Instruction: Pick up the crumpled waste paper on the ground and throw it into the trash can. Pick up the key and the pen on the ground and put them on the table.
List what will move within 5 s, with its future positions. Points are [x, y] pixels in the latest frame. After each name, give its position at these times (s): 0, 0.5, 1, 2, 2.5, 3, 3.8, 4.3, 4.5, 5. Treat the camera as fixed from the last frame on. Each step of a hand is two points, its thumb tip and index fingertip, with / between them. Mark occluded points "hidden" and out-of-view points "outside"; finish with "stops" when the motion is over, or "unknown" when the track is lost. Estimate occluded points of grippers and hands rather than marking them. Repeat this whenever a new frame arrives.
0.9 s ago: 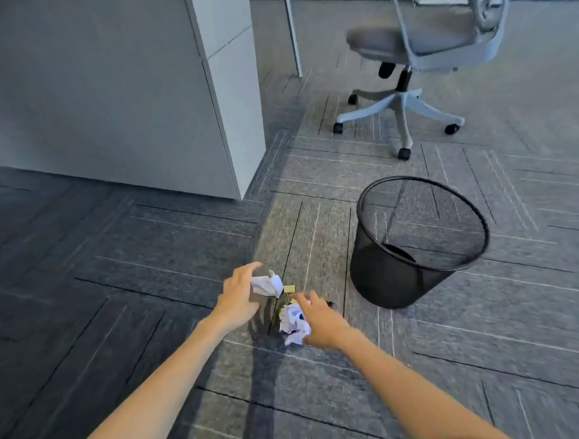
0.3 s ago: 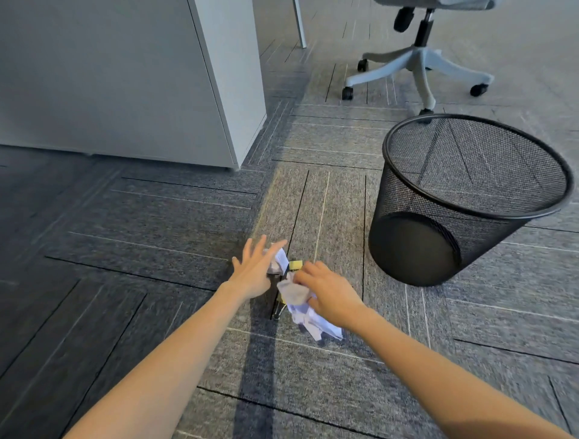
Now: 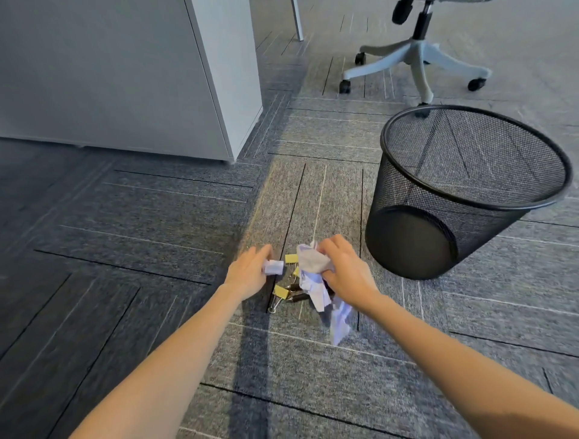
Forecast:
small crumpled white paper: [274, 268] [317, 300] [353, 324] [435, 161] [407, 194] [384, 222] [384, 222] [384, 222] [384, 222] hidden
long crumpled white paper: [313, 270] [350, 236] [399, 268] [485, 165] [454, 206] [427, 241] [427, 241] [427, 241] [427, 241] hidden
flat crumpled white paper: [339, 321] [353, 337] [353, 351] [441, 185] [421, 219] [405, 248] [405, 248] [405, 248] [405, 248] hidden
bunch of yellow binder clips (keys): [288, 278] [288, 278] [288, 278] [288, 278] [288, 278] [288, 278] [295, 285] [281, 290] [270, 281] outside
bunch of black pens: [298, 293] [298, 293] [298, 293] [298, 293] [298, 293] [298, 293] [344, 258] [327, 265] [320, 258] hidden
left hand: [259, 268]/[269, 256] [313, 299]/[312, 292] [365, 343]/[357, 335] [469, 151]/[452, 134] [266, 174]/[284, 169] [264, 287]/[276, 243] [304, 293]/[303, 271] [285, 291]/[277, 280] [275, 282]/[269, 275] outside
right hand: [326, 265]/[321, 256] [350, 240]/[365, 234] [414, 275]/[423, 263] [546, 166]/[545, 130] [359, 167]/[353, 156] [325, 300]/[313, 271] [349, 270]/[354, 263] [332, 275]/[335, 272] [322, 267]/[326, 263] outside

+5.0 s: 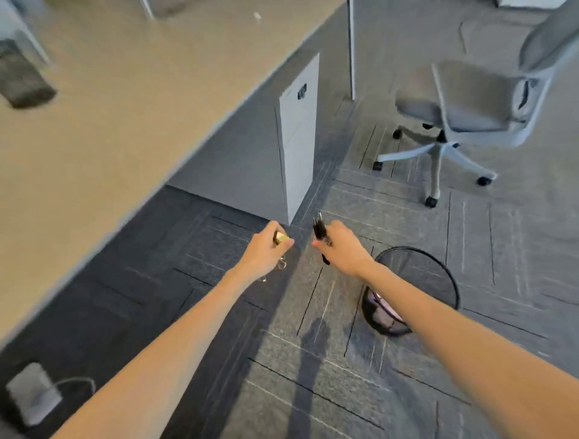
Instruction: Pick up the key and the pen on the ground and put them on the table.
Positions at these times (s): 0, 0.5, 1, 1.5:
bunch of yellow binder clips (keys): [280, 245] outside outside outside
bunch of black pens: [321, 238] outside outside outside
left hand: [291, 240]/[283, 241] outside outside outside
right hand: [314, 241]/[323, 247] outside outside outside

